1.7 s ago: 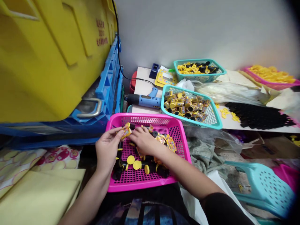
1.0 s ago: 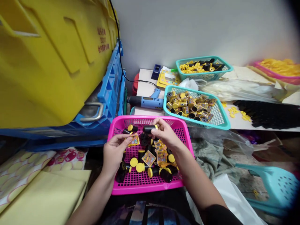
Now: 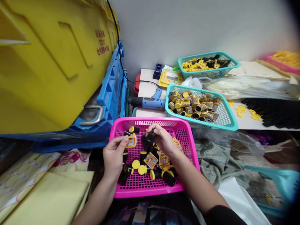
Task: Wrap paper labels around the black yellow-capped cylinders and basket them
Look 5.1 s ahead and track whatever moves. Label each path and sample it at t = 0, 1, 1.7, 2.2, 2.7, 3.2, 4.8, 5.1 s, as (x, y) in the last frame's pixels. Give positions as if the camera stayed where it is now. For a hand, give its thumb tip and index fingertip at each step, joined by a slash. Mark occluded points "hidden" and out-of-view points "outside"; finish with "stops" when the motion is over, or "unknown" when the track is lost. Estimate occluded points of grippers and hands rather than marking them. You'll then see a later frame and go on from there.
yellow printed label: (131, 141) (135, 143) (136, 144) (136, 148) (138, 148) (172, 126) hidden hidden
black yellow-capped cylinder: (151, 137) (144, 150) (144, 141) (141, 146) (143, 147) (176, 126) hidden hidden
left hand: (127, 139)/(126, 137) (131, 139)/(130, 139) (133, 141)/(131, 142) (144, 148)/(141, 142) (150, 152)/(146, 141) (174, 122)/(168, 113) (124, 203)/(125, 213) (133, 187)/(130, 197)
right hand: (152, 130)/(149, 133) (136, 139)/(139, 148) (147, 130)/(143, 126) (156, 142)/(140, 126) (150, 142)/(138, 138) (188, 131)/(171, 119) (161, 135)/(160, 132) unknown

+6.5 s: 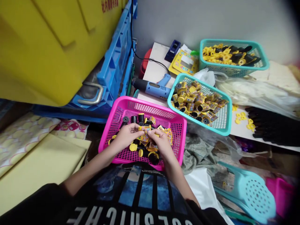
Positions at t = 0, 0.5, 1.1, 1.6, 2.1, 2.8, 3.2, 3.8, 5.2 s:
yellow printed label: (144, 129) (146, 129) (146, 131) (147, 131) (146, 130) (141, 135) (163, 122) hidden hidden
black yellow-capped cylinder: hidden hidden (158, 129) (154, 130) (151, 132) (144, 136) (165, 122) hidden hidden
left hand: (145, 132)/(144, 130) (147, 134)/(145, 128) (144, 130)/(145, 131) (146, 129)/(145, 127) (149, 136)/(147, 128) (150, 142)/(149, 133) (154, 137)/(157, 119) (134, 122)/(135, 120) (126, 122)/(127, 121)
right hand: (148, 131)/(147, 135) (145, 128)/(149, 134) (162, 126)/(164, 124) (155, 128)/(157, 127) (155, 130)/(152, 127) (153, 135)/(145, 130) (171, 123)/(170, 116) (142, 135)/(146, 135) (146, 121)/(149, 117)

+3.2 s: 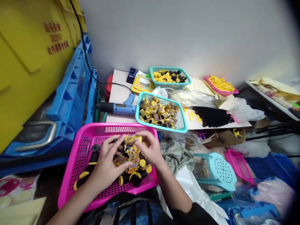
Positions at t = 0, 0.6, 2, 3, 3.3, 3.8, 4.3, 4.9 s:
yellow printed label: hidden hidden (97, 157) (101, 155) (103, 152) (103, 163) (108, 168) hidden
black yellow-capped cylinder: hidden hidden (111, 150) (112, 153) (112, 147) (107, 162) (112, 168) hidden
left hand: (127, 157)/(126, 139) (104, 150)/(106, 146) (94, 152)/(95, 151) (96, 149)/(101, 147) (107, 155)/(106, 147) (113, 166)/(111, 155) (117, 173)/(116, 163) (110, 156)/(111, 143)
right hand: (138, 139)/(137, 133) (118, 159)/(122, 157) (115, 145)/(118, 140) (112, 145)/(121, 145) (113, 149)/(122, 144) (117, 155)/(107, 150) (118, 165)/(111, 155) (147, 118)/(154, 109)

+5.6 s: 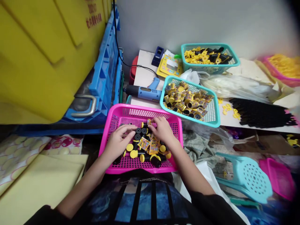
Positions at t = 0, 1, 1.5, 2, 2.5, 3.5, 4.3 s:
yellow printed label: hidden (137, 135) (132, 132) (125, 132) (129, 131) (126, 138) (145, 126)
black yellow-capped cylinder: hidden hidden hidden hidden (144, 123) (133, 138) (147, 126)
left hand: (135, 132)/(137, 129) (140, 139)/(138, 129) (132, 131)/(129, 123) (125, 128)/(124, 123) (126, 130)/(128, 128) (133, 142)/(133, 131) (133, 133)/(131, 119)
right hand: (148, 128)/(149, 125) (140, 136)/(146, 142) (139, 131)/(145, 138) (126, 131)/(129, 125) (144, 128)/(142, 118) (138, 134)/(130, 130) (150, 129)/(151, 116)

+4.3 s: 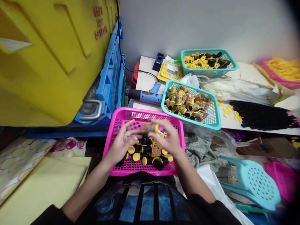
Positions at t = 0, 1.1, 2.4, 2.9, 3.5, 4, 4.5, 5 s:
yellow printed label: hidden (131, 128) (127, 133) (130, 132) (130, 137) (133, 134) hidden hidden
black yellow-capped cylinder: hidden hidden (140, 129) (139, 131) (135, 136) (137, 135) hidden hidden
left hand: (137, 136)/(134, 122) (133, 131)/(127, 120) (125, 127)/(126, 128) (126, 126)/(127, 126) (138, 140)/(136, 131) (135, 133)/(136, 127) (137, 132)/(137, 122) (121, 125)/(123, 121)
right hand: (153, 132)/(154, 119) (132, 130)/(131, 124) (143, 131)/(142, 124) (139, 132)/(140, 129) (141, 132)/(130, 127) (146, 131)/(137, 125) (184, 103)/(191, 97) (134, 149)/(130, 148)

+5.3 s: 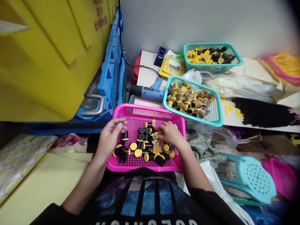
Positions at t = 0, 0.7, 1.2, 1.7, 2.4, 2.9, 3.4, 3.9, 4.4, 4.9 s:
yellow printed label: (157, 136) (157, 141) (147, 128) (136, 123) (137, 126) (143, 126) (144, 133) (147, 132) hidden hidden
black yellow-capped cylinder: hidden hidden hidden (133, 148) (150, 126) (151, 126) (148, 133) (151, 132) hidden hidden
left hand: (123, 123)/(125, 120) (140, 130)/(141, 128) (147, 127)/(142, 119) (131, 121)/(131, 120) (132, 121)/(131, 122) (141, 127)/(139, 123) (151, 138)/(150, 129) (149, 133)/(148, 126) (141, 127)/(142, 121) (148, 133)/(150, 131)
right hand: (156, 135)/(157, 132) (160, 134)/(154, 128) (149, 126)/(148, 116) (130, 151)/(131, 144) (156, 126)/(156, 122) (151, 129)/(157, 122) (156, 133)/(146, 127) (152, 139)/(149, 125) (180, 115)/(180, 111) (161, 135)/(157, 132)

